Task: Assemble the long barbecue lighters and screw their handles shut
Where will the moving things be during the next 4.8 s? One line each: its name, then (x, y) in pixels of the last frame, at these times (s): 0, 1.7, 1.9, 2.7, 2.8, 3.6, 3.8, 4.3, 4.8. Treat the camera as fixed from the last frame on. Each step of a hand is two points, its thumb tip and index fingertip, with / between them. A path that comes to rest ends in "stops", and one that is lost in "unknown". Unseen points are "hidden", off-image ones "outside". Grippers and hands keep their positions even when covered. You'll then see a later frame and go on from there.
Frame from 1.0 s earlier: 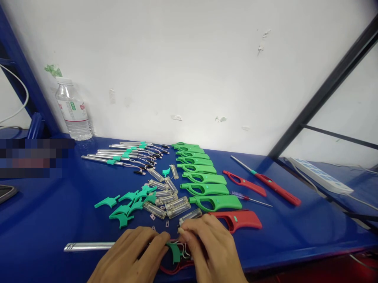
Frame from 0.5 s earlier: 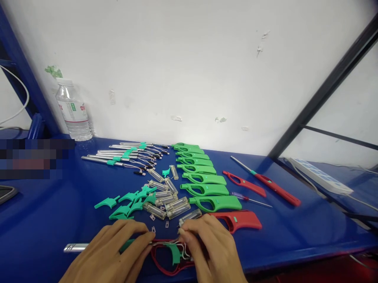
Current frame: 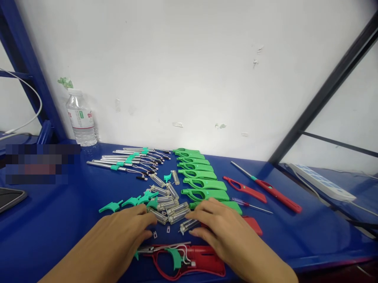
clear plastic gas tank: (191, 225) (188, 213) (186, 212) (181, 211) (180, 212) (176, 212) (200, 205) (204, 238) (202, 232)
small metal valve lever: (155, 234) hidden (166, 208) (173, 211) (171, 211) (188, 205) (192, 204) (196, 238) (192, 232)
right hand: (192, 227)/(185, 225) (187, 215)/(185, 218) (184, 215)/(182, 218) (182, 215)/(175, 216) (182, 215)/(173, 216) (191, 213)/(176, 223) (199, 208)/(190, 211) (201, 231)/(202, 246) (201, 228)/(198, 241)

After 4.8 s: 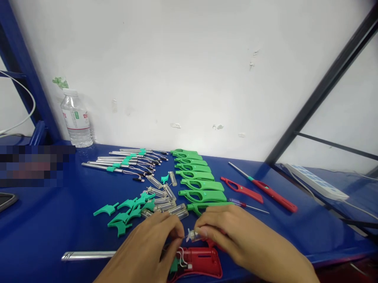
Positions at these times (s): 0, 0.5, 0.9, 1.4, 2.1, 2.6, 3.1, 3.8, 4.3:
left hand: (173, 236)/(179, 247) (175, 233)/(183, 243) (176, 231)/(183, 243) (175, 229)/(182, 241) (175, 228)/(180, 242) unknown
right hand: (198, 230)/(195, 244) (196, 228)/(192, 239) (195, 229)/(191, 239) (191, 232)/(188, 244) (193, 227)/(189, 236) (190, 234)/(188, 242) (189, 233)/(188, 240) (194, 238)/(189, 236) (193, 234)/(190, 243)

